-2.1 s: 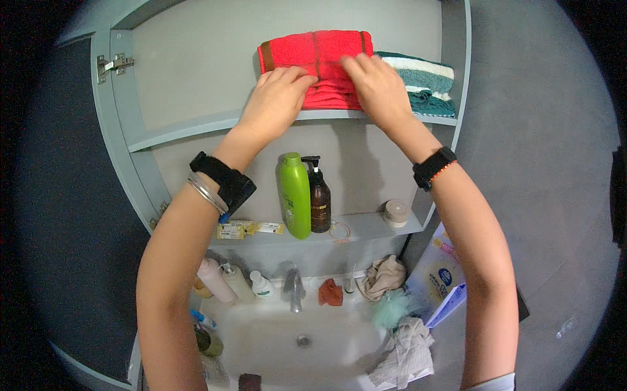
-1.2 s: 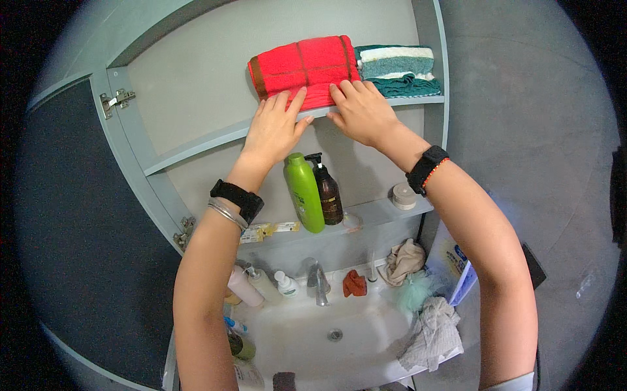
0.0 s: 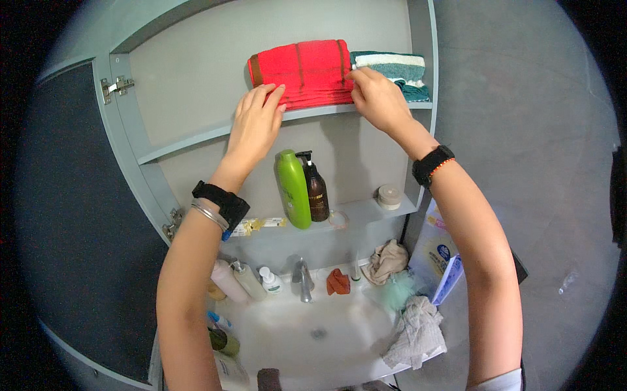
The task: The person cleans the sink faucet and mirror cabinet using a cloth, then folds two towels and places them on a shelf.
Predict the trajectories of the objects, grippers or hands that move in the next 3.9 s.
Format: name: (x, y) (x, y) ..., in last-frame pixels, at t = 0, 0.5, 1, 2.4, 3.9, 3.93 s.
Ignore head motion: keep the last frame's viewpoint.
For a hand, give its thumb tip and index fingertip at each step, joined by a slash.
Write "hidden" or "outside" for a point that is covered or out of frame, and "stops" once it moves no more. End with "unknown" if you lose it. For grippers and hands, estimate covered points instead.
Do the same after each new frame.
small round jar with beige lid: (389, 196) (389, 196) (387, 194) (293, 319) (289, 286) (289, 286)
red towel with brown stripes: (301, 72) (311, 106) (311, 106) (311, 106) hidden hidden
left hand: (283, 108)/(281, 87) (277, 172)/(272, 149) (279, 357)/(278, 351) (303, 326)/(285, 318) (284, 339)/(282, 341) (283, 341)/(281, 343)
right hand: (354, 91)/(350, 81) (372, 156)/(372, 145) (384, 207)/(397, 186) (359, 344)/(362, 314) (424, 332)/(429, 327) (423, 332)/(428, 327)

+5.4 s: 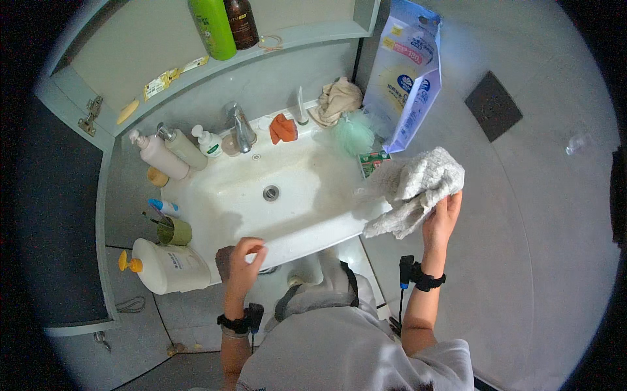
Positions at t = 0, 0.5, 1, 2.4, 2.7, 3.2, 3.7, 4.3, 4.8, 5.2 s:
white textured towel: (413, 190) (302, 276) (302, 298) (337, 329) (345, 323) (358, 305) (383, 292) (380, 291) (370, 318) (370, 325)
left hand: (266, 251)/(263, 244) (294, 294)/(291, 273) (280, 299)/(274, 300) (311, 338)/(307, 340) (308, 329)/(309, 329) (342, 304)/(338, 292) (365, 305)/(346, 281) (348, 309)/(346, 300) (343, 313)/(348, 300) (352, 317)/(359, 300)
right hand: (438, 191)/(442, 176) (319, 295)/(318, 282) (336, 291)/(337, 284) (377, 195)/(385, 181) (355, 280)/(354, 271) (364, 284)/(364, 276) (394, 263)/(379, 260) (404, 257)/(405, 257) (387, 307)/(394, 296) (366, 313)/(371, 300)

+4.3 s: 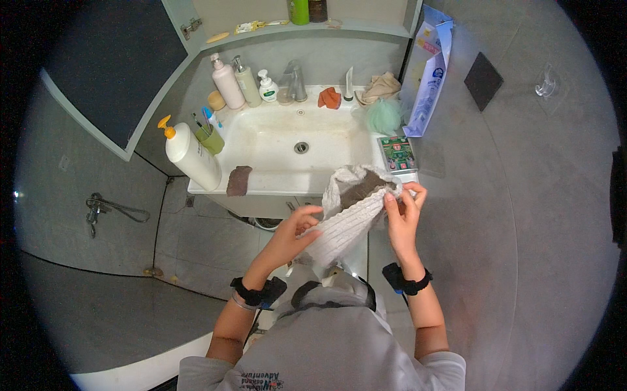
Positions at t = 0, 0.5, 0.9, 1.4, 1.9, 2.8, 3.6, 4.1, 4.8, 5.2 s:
white textured towel: (351, 207) (332, 229) (328, 231) (334, 237) (336, 227) (325, 246) (325, 240) (315, 229) (315, 221) (308, 196)
left hand: (318, 230)/(320, 222) (312, 230)/(321, 218) (317, 234)/(330, 218) (325, 240)/(326, 213) (305, 221)/(301, 215) (326, 242)/(329, 219) (290, 229)/(294, 224) (260, 218)/(263, 211) (245, 210)/(246, 207) (242, 194)/(241, 193)
right hand: (386, 196)/(388, 201) (354, 239)/(365, 234) (332, 238)/(340, 220) (343, 227)/(345, 222) (361, 223)/(363, 217) (325, 227)/(336, 226) (357, 249)/(358, 235) (373, 227)/(380, 219) (392, 194)/(401, 194) (391, 187)/(399, 189)

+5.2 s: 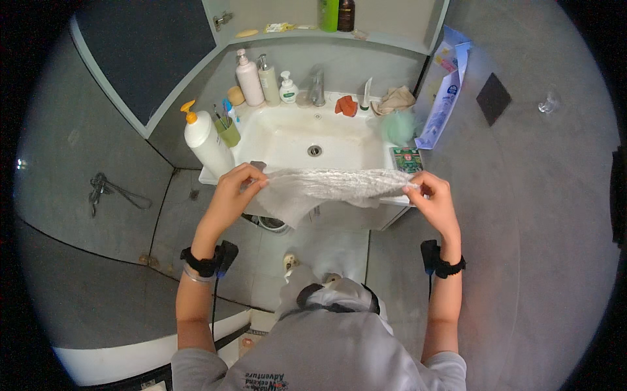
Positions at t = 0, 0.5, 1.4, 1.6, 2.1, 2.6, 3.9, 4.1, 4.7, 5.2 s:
white textured towel: (328, 190) (327, 201) (346, 216) (329, 241) (338, 213) (309, 212) (342, 210) (337, 214) (341, 220) (338, 210)
left hand: (264, 182)/(262, 181) (262, 176)/(260, 177) (352, 223)/(351, 197) (342, 219)/(343, 195) (327, 195)/(323, 189) (273, 180)/(268, 175) (266, 215)/(267, 206) (265, 215)/(270, 208) (265, 228)/(267, 230) (309, 214)/(319, 209)
right hand: (405, 189)/(412, 191) (405, 183)/(410, 185) (361, 213)/(363, 205) (355, 214)/(357, 208) (348, 229)/(348, 217) (361, 238)/(363, 228) (409, 192)/(408, 186) (412, 191)/(412, 186) (407, 198)/(408, 192) (370, 206)/(375, 204)

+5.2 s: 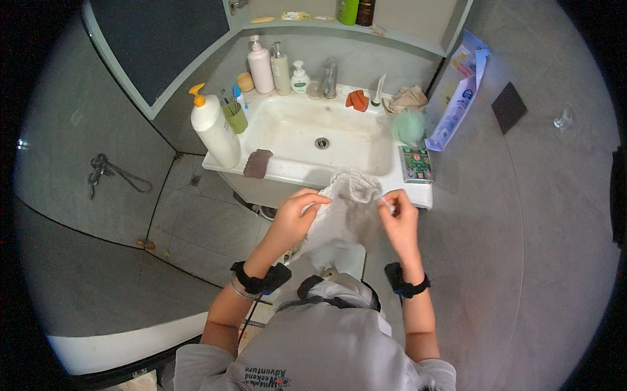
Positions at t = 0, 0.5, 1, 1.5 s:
left hand: (316, 207)/(328, 203) (324, 209)/(339, 201) (329, 208)/(334, 202) (335, 220)/(337, 204)
right hand: (379, 203)/(384, 201) (334, 221)/(341, 216) (332, 220)/(337, 215) (340, 223)/(334, 215)

